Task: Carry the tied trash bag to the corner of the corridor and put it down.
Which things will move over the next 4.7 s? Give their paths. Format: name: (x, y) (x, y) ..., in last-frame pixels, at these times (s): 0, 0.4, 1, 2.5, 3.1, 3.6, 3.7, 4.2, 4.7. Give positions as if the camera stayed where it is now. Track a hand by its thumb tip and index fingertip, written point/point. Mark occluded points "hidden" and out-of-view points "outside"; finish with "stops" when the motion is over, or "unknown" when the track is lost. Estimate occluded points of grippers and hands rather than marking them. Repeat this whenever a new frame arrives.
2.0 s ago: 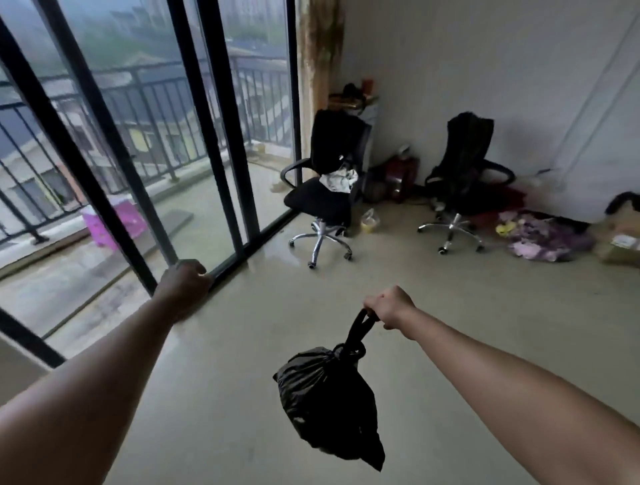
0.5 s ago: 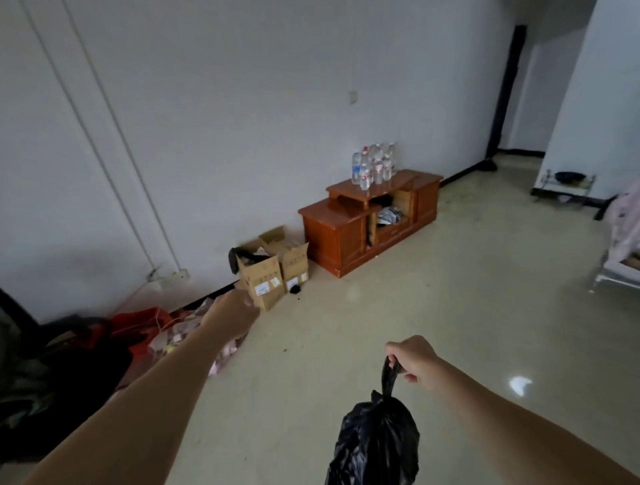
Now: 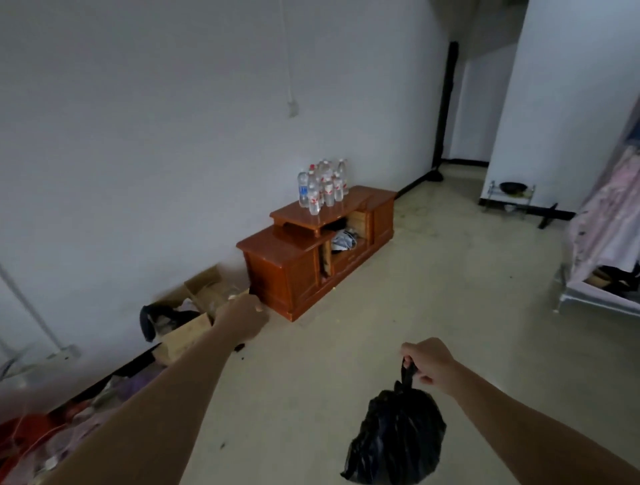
tied black trash bag: (398, 436) (410, 284) (456, 199) (470, 143) (465, 134) (468, 129) (467, 129) (461, 130) (458, 132)
left hand: (265, 313)/(262, 313) (355, 211)/(350, 216) (400, 165)/(398, 169) (443, 132)/(441, 132) (449, 125)/(449, 124) (448, 124)/(447, 123) (448, 124)/(447, 123) (447, 126)/(444, 128) (445, 131)/(443, 133)
right hand: (410, 362)/(410, 369) (435, 253)/(436, 256) (456, 190)/(457, 193) (474, 137)/(475, 138) (467, 130)/(469, 130) (468, 127)/(470, 127) (469, 127)/(469, 127) (463, 129)/(463, 129) (456, 133)/(457, 133)

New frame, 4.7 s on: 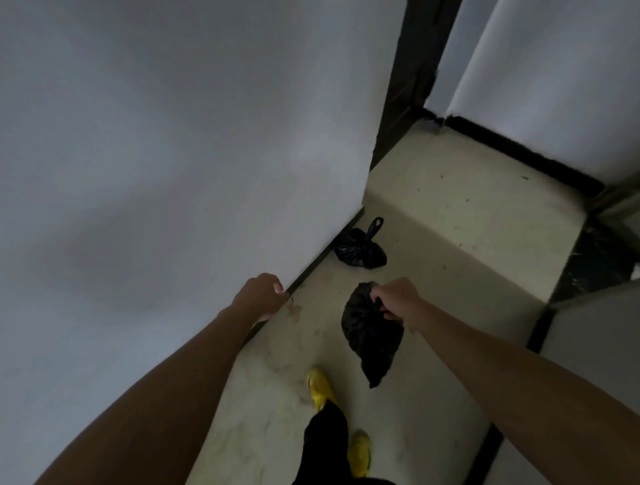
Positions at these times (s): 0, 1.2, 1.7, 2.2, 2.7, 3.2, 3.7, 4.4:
tied black trash bag: (371, 332) (333, 261) (333, 261) hidden hidden hidden hidden hidden
left hand: (289, 295)/(281, 293) (295, 281)/(293, 283) (295, 294)/(289, 298) outside unknown
right hand: (372, 297)/(379, 303) (337, 263)/(338, 260) (345, 265)/(350, 271) (265, 385)/(263, 386) outside unknown

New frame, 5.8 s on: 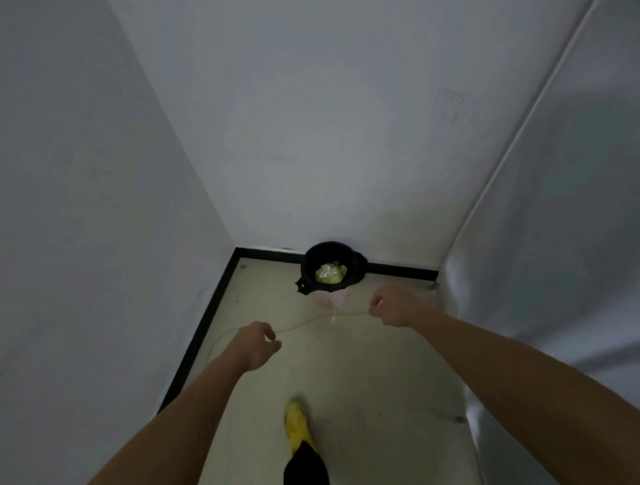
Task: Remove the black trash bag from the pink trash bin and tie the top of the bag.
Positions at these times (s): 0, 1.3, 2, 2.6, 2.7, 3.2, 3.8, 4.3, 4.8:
left hand: (280, 343)/(272, 340) (319, 270)/(315, 272) (324, 291)/(320, 282) (309, 276)/(307, 279) (301, 267)/(302, 271) (299, 258)/(295, 260) (305, 268)/(305, 261) (307, 256)/(305, 261) (299, 243)/(301, 241)
right hand: (370, 312)/(377, 316) (358, 271)/(355, 279) (356, 259)/(357, 258) (358, 257)/(357, 255) (358, 255)/(357, 255) (355, 249)/(366, 239) (345, 253)/(353, 255) (335, 241)/(335, 242) (346, 244)/(350, 248)

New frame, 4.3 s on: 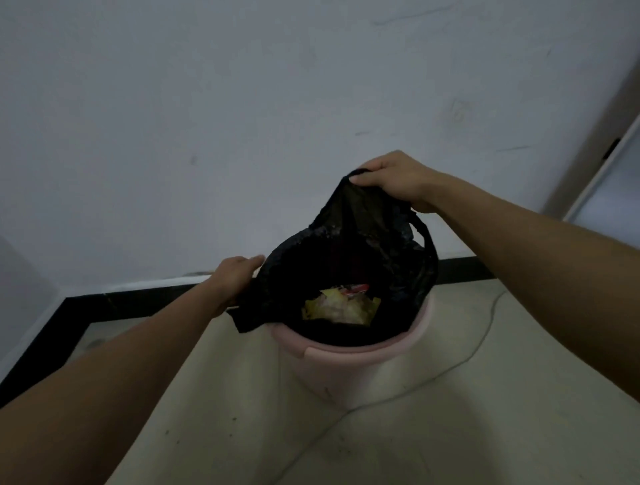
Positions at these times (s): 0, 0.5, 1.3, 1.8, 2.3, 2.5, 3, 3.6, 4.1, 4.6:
black bin liner bag with yellow scraps: (345, 275) (347, 270) (355, 296) (318, 162) (111, 312) (123, 409) (104, 415) (132, 409) (127, 385) (61, 402)
left hand: (265, 258)/(262, 276) (234, 220)/(240, 210) (270, 276)/(261, 279) (176, 54)/(191, 52) outside (14, 382)/(28, 393) outside (75, 460)/(71, 358) (33, 336)/(46, 328) outside
right hand: (352, 181)/(350, 188) (381, 191)/(391, 205) (456, 282)/(453, 272) (381, 25)/(396, 26) (139, 176)/(131, 182) (158, 307)/(164, 319) (126, 258)/(133, 269) (151, 365)/(185, 296) (171, 258)/(170, 271) (191, 200)/(167, 224)

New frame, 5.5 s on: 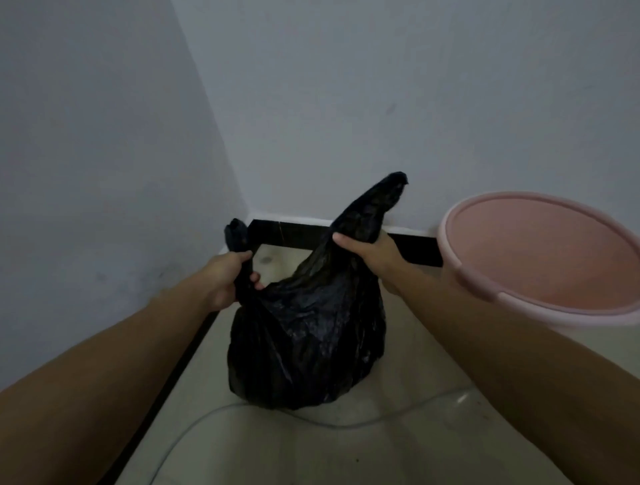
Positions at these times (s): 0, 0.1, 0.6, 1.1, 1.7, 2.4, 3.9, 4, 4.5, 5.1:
black bin liner bag with yellow scraps: (308, 330) (304, 337) (309, 329) (289, 345) (301, 361) (343, 327) (302, 342) (302, 339) (310, 352) (311, 352)
left hand: (251, 254)/(257, 264) (251, 255)/(257, 265) (236, 223)/(241, 231) (243, 202)/(243, 196) (261, 266)/(260, 270) (300, 304)/(299, 298) (309, 272)/(315, 278) (313, 278)/(304, 283) (305, 300)/(311, 303) (244, 276)/(236, 283)
right hand: (330, 236)/(348, 228) (314, 229)/(322, 228) (310, 234)/(316, 255) (265, 299)/(253, 296) (282, 258)/(273, 290) (315, 224)/(293, 246) (346, 256)/(349, 254) (344, 255)/(348, 251) (344, 254)/(348, 253) (350, 254)/(355, 284)

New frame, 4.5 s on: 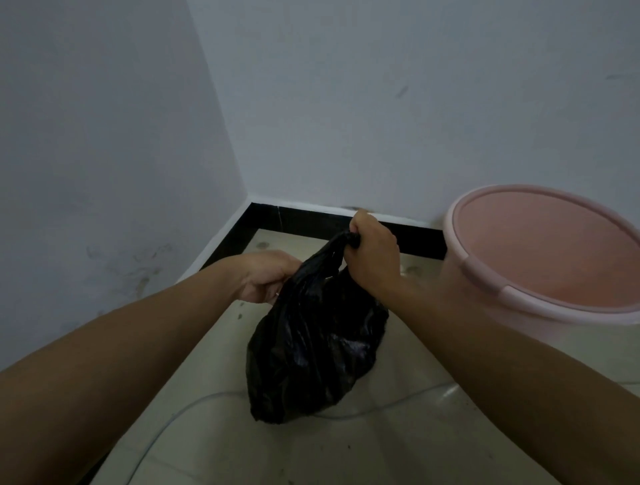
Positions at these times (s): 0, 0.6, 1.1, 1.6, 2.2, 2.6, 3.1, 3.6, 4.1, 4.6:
black bin liner bag with yellow scraps: (314, 338) (315, 339) (313, 322) (314, 327) (322, 357) (322, 358) (344, 352) (350, 361) (335, 359) (321, 337)
left hand: (311, 285)/(317, 289) (248, 259)/(239, 265) (249, 229)/(248, 232) (263, 269)/(255, 268) (268, 328)/(263, 318) (266, 315)/(270, 311) (274, 278)/(270, 282) (293, 234)/(294, 238) (279, 249)/(282, 250) (306, 300)/(312, 284)
right hand: (352, 240)/(358, 239) (358, 241)/(363, 271) (387, 230)/(370, 237) (408, 231)/(391, 243) (332, 306)/(354, 284) (329, 277)/(325, 289) (338, 269)/(338, 287) (312, 287)/(324, 300) (333, 286)/(330, 298) (335, 262)/(318, 270)

